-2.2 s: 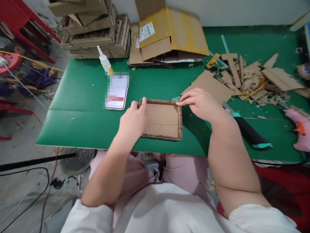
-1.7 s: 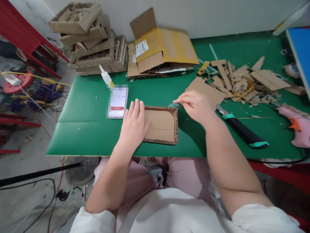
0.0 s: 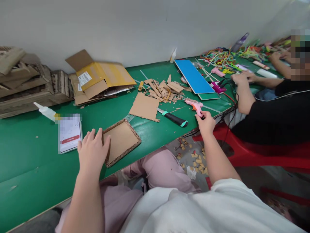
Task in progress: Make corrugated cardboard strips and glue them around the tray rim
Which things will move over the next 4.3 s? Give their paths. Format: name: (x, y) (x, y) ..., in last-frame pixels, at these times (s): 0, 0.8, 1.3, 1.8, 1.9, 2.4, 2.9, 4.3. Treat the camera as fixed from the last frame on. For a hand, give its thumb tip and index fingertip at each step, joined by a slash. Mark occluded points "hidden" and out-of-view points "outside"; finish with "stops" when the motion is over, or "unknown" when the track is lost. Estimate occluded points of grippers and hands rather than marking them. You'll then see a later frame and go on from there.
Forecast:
narrow corrugated cardboard strip: (114, 126) (114, 127) (114, 127) (109, 124) (105, 120) (96, 124) (85, 122) (100, 121)
left hand: (107, 135)/(100, 129) (102, 133)/(106, 133) (105, 134)/(105, 134) (99, 133)/(98, 129) (96, 131)/(94, 128) (93, 129)/(90, 125) (83, 129)/(77, 125) (97, 123)/(93, 117)
right hand: (195, 115)/(199, 112) (192, 120)/(195, 116) (183, 136)/(181, 134) (184, 162)/(181, 156) (186, 153)/(180, 150) (154, 167)/(151, 167) (152, 180)/(148, 182) (132, 128)/(126, 125)

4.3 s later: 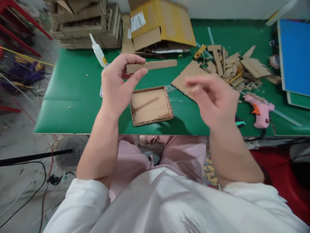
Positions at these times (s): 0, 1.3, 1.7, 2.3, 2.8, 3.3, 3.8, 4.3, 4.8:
narrow corrugated cardboard strip: (152, 65) (150, 57) (146, 56) (153, 64) (152, 49) (152, 40) (180, 57) (175, 66) (150, 49)
left hand: (145, 69)/(144, 59) (155, 70)/(166, 59) (152, 70)/(163, 60) (144, 67)/(137, 55) (156, 67)/(149, 63) (153, 69)/(151, 61) (153, 73)/(159, 67) (160, 86)/(163, 82) (153, 68)/(149, 64)
right hand: (188, 91)/(178, 84) (164, 74)/(161, 69) (163, 75)/(161, 71) (167, 71)/(165, 70) (160, 77)/(158, 75) (163, 76)/(159, 68) (173, 57)/(171, 57) (189, 47)/(179, 61) (156, 80)/(154, 71)

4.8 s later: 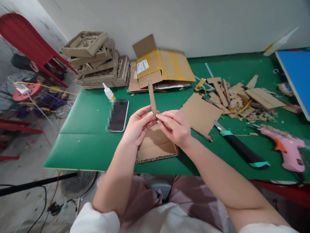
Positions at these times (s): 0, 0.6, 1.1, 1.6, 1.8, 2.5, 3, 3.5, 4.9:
narrow corrugated cardboard strip: (152, 98) (155, 102) (158, 102) (159, 100) (156, 100) (146, 106) (146, 107) (146, 107) (153, 103)
left hand: (155, 114)/(152, 107) (159, 115)/(154, 110) (160, 115)/(157, 110) (159, 116)/(157, 110) (158, 115)/(155, 107) (140, 106)/(139, 106) (146, 107)/(144, 101) (149, 109)/(150, 104) (159, 116)/(157, 108)
right hand: (159, 122)/(156, 117) (161, 120)/(160, 119) (162, 119)/(161, 121) (162, 119)/(161, 121) (161, 120)/(159, 120) (167, 109)/(167, 111) (165, 114)/(164, 113) (160, 122)/(156, 120) (161, 121)/(160, 122)

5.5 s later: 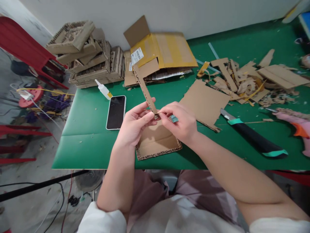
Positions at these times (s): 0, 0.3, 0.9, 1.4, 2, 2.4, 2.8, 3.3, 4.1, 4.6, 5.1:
narrow corrugated cardboard strip: (146, 91) (146, 91) (173, 97) (172, 97) (168, 84) (166, 77) (169, 83) (174, 84) (171, 72) (159, 75) (157, 77)
left hand: (156, 113)/(154, 100) (156, 113)/(154, 100) (160, 114)/(157, 107) (158, 110)/(158, 107) (158, 114)/(163, 106) (160, 117)/(166, 109) (161, 115)/(165, 111) (160, 114)/(162, 109) (163, 116)/(167, 113) (166, 111)/(160, 106) (162, 110)/(158, 106)
right hand: (161, 114)/(160, 116) (161, 114)/(157, 116) (162, 113)/(159, 115) (163, 110)/(161, 114) (163, 110)/(160, 109) (166, 108)/(162, 109) (168, 108)/(165, 112) (167, 108)/(164, 111) (168, 105)/(166, 107) (165, 110)/(164, 113) (165, 111)/(161, 111)

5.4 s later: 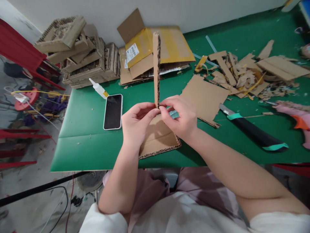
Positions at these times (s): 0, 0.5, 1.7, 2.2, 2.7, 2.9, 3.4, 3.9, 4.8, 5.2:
narrow corrugated cardboard strip: (157, 71) (156, 74) (150, 71) (150, 71) (157, 75) (158, 78) (146, 79) (163, 89) (145, 103) (149, 106)
left hand: (160, 110)/(154, 106) (162, 110)/(156, 106) (159, 109)/(154, 104) (159, 110)/(155, 105) (159, 109)/(157, 105) (159, 108)/(157, 105) (153, 104)/(152, 101) (156, 106)/(156, 103) (149, 106)/(147, 100) (151, 108)/(154, 98)
right hand: (162, 108)/(158, 109) (163, 106)/(161, 111) (161, 107)/(158, 110) (161, 107)/(159, 110) (163, 107)/(162, 111) (163, 107)/(162, 111) (160, 108)/(155, 106) (163, 106)/(160, 109) (151, 114)/(147, 107) (157, 111)/(155, 106)

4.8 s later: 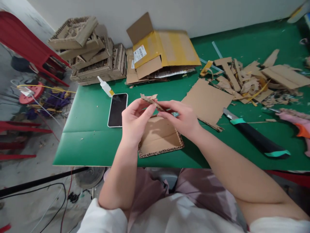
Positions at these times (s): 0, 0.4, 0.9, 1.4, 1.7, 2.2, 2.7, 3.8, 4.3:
shallow cardboard tray: (160, 135) (160, 135) (160, 135) (160, 135) (159, 135) (166, 131) (168, 131) (172, 131) (173, 133)
narrow corrugated cardboard strip: (153, 102) (157, 106) (162, 112) (160, 107) (142, 107) (153, 121) (154, 122) (157, 125) (158, 125)
left hand: (156, 105)/(154, 100) (158, 108)/(161, 98) (165, 110)/(165, 99) (160, 109)/(162, 99) (145, 112)/(145, 106) (151, 127)/(149, 107) (152, 129)/(151, 109) (155, 133)/(151, 111) (156, 135)/(152, 114)
right hand: (157, 114)/(154, 106) (164, 111)/(162, 106) (164, 105)/(163, 103) (166, 103)/(162, 105) (170, 121)/(168, 111) (173, 108)/(166, 108) (170, 115)/(165, 115) (166, 115)/(166, 117) (163, 118)/(164, 119)

